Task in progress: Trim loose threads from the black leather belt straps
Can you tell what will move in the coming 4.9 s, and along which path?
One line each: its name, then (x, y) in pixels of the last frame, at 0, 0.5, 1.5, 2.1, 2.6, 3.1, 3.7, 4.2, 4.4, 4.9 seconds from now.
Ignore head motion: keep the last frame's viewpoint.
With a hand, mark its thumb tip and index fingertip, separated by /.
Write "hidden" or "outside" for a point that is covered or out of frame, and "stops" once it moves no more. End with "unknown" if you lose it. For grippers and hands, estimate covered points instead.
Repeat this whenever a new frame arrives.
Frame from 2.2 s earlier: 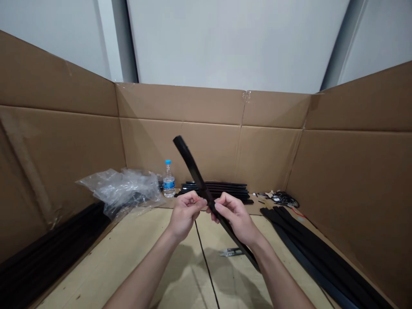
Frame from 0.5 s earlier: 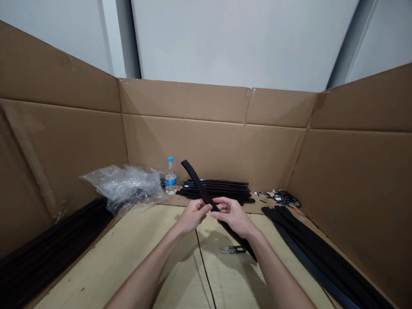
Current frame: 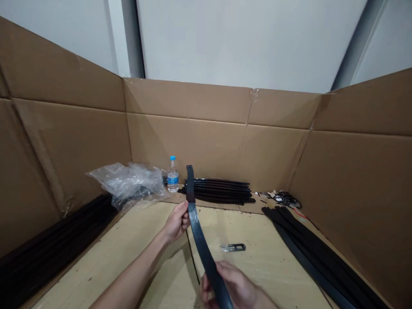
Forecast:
black curved strap: (196, 230) (205, 238) (202, 240) (204, 247) (203, 247) (202, 252) (205, 252) stops
thin dark cord: (193, 264) (189, 294) (189, 281) (192, 278) (193, 283) (194, 285) (194, 291) stops
left hand: (190, 201)/(184, 211) (196, 223)/(188, 239) (195, 230)/(188, 245) (199, 234)/(190, 251) (199, 238)/(193, 255) (198, 240)/(193, 259) (202, 242)/(192, 258) (202, 246)/(197, 261) (200, 239)/(194, 259) (202, 244)/(194, 263)
right hand: (215, 260)/(204, 280) (227, 249)/(230, 277) (223, 259)/(228, 269) (218, 264)/(226, 288) (218, 275)/(227, 288) unknown

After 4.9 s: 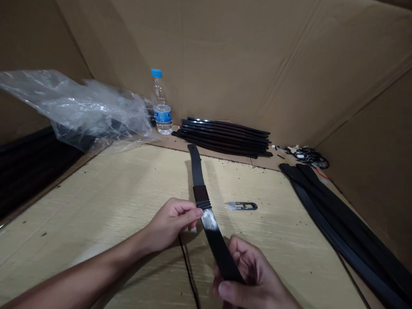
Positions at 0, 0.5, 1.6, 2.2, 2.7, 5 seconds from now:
left hand: (204, 210)/(191, 230) (205, 213)/(194, 224) (208, 221)/(192, 235) (206, 222)/(195, 235) (207, 224)/(193, 236) (212, 230)/(204, 242)
right hand: (223, 293)/(227, 272) (226, 261)/(219, 236) (226, 274)/(230, 263) (224, 271)/(219, 250) (230, 296)/(211, 249) (225, 272)/(217, 230)

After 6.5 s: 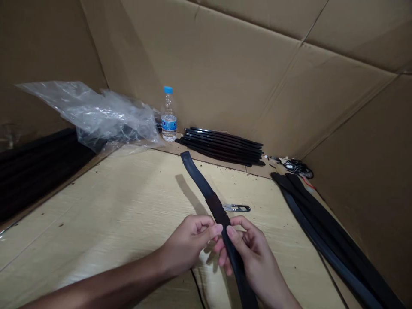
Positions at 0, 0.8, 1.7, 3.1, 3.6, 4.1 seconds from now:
black curved strap: (225, 227) (225, 229) (223, 229) (214, 228) (214, 222) (216, 223)
thin dark cord: (198, 288) (204, 292) (203, 298) (196, 284) (193, 279) (193, 277)
left hand: (228, 225)/(218, 248) (223, 223)/(209, 238) (222, 228)/(220, 240) (215, 229)/(213, 235) (217, 218)/(201, 225) (216, 224)/(204, 227)
right hand: (226, 225)/(226, 229) (223, 218)/(226, 244) (222, 221)/(226, 244) (228, 238)/(215, 244) (224, 233)/(216, 250) (228, 229)/(229, 241)

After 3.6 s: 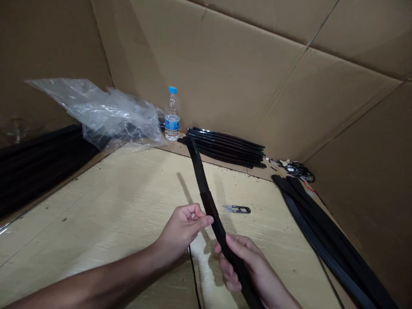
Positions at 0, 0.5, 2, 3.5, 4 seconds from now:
left hand: (219, 218)/(202, 224) (218, 224)/(205, 226) (220, 232)/(210, 223) (215, 216)/(202, 221) (217, 225)/(210, 225)
right hand: (226, 233)/(216, 250) (230, 229)/(229, 242) (225, 247)/(216, 245) (226, 251)/(218, 234) (231, 243)/(230, 251)

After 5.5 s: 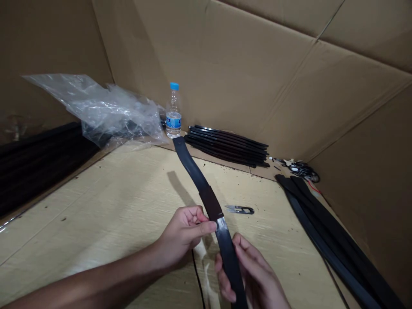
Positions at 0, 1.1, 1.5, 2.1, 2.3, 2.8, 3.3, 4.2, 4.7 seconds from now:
black curved strap: (220, 222) (218, 221) (220, 223) (220, 228) (223, 228) (217, 225) (223, 230) (227, 234) (228, 233)
thin dark cord: (198, 279) (196, 280) (197, 281) (198, 283) (197, 284) (196, 282) (198, 287) (199, 297) (203, 299)
left hand: (219, 223)/(202, 228) (223, 241)/(209, 226) (222, 233)/(208, 229) (227, 255)/(212, 239) (224, 251)/(208, 240) (225, 253)/(217, 233) (231, 247)/(227, 252) (237, 244)/(231, 253) (233, 238)/(225, 246)
right hand: (235, 246)/(232, 256) (229, 259)/(221, 240) (239, 243)/(236, 255) (228, 304)/(234, 272) (222, 291)/(236, 269) (230, 264)/(220, 242) (230, 261)/(229, 246) (231, 228)/(230, 252) (231, 225)/(230, 252)

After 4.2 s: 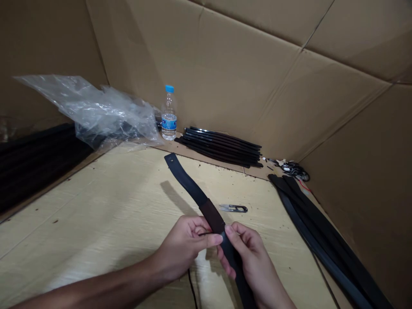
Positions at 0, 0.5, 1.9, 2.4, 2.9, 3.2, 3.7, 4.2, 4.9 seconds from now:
black curved strap: (220, 230) (220, 229) (217, 229) (214, 231) (218, 229) (218, 228) (215, 222) (216, 222) (215, 226)
left hand: (229, 239)/(223, 248) (225, 234)/(218, 242) (219, 232)/(212, 234) (223, 259)/(225, 247) (225, 243)/(222, 251) (222, 232)/(214, 242) (215, 218)/(200, 233) (210, 220)/(198, 234) (221, 232)/(214, 235)
right hand: (224, 224)/(223, 248) (224, 222)/(223, 248) (231, 238)/(225, 233) (216, 269)/(223, 253) (227, 235)/(233, 256) (227, 232)/(227, 253) (226, 244)/(220, 229) (217, 247)/(212, 224) (218, 245)/(221, 240)

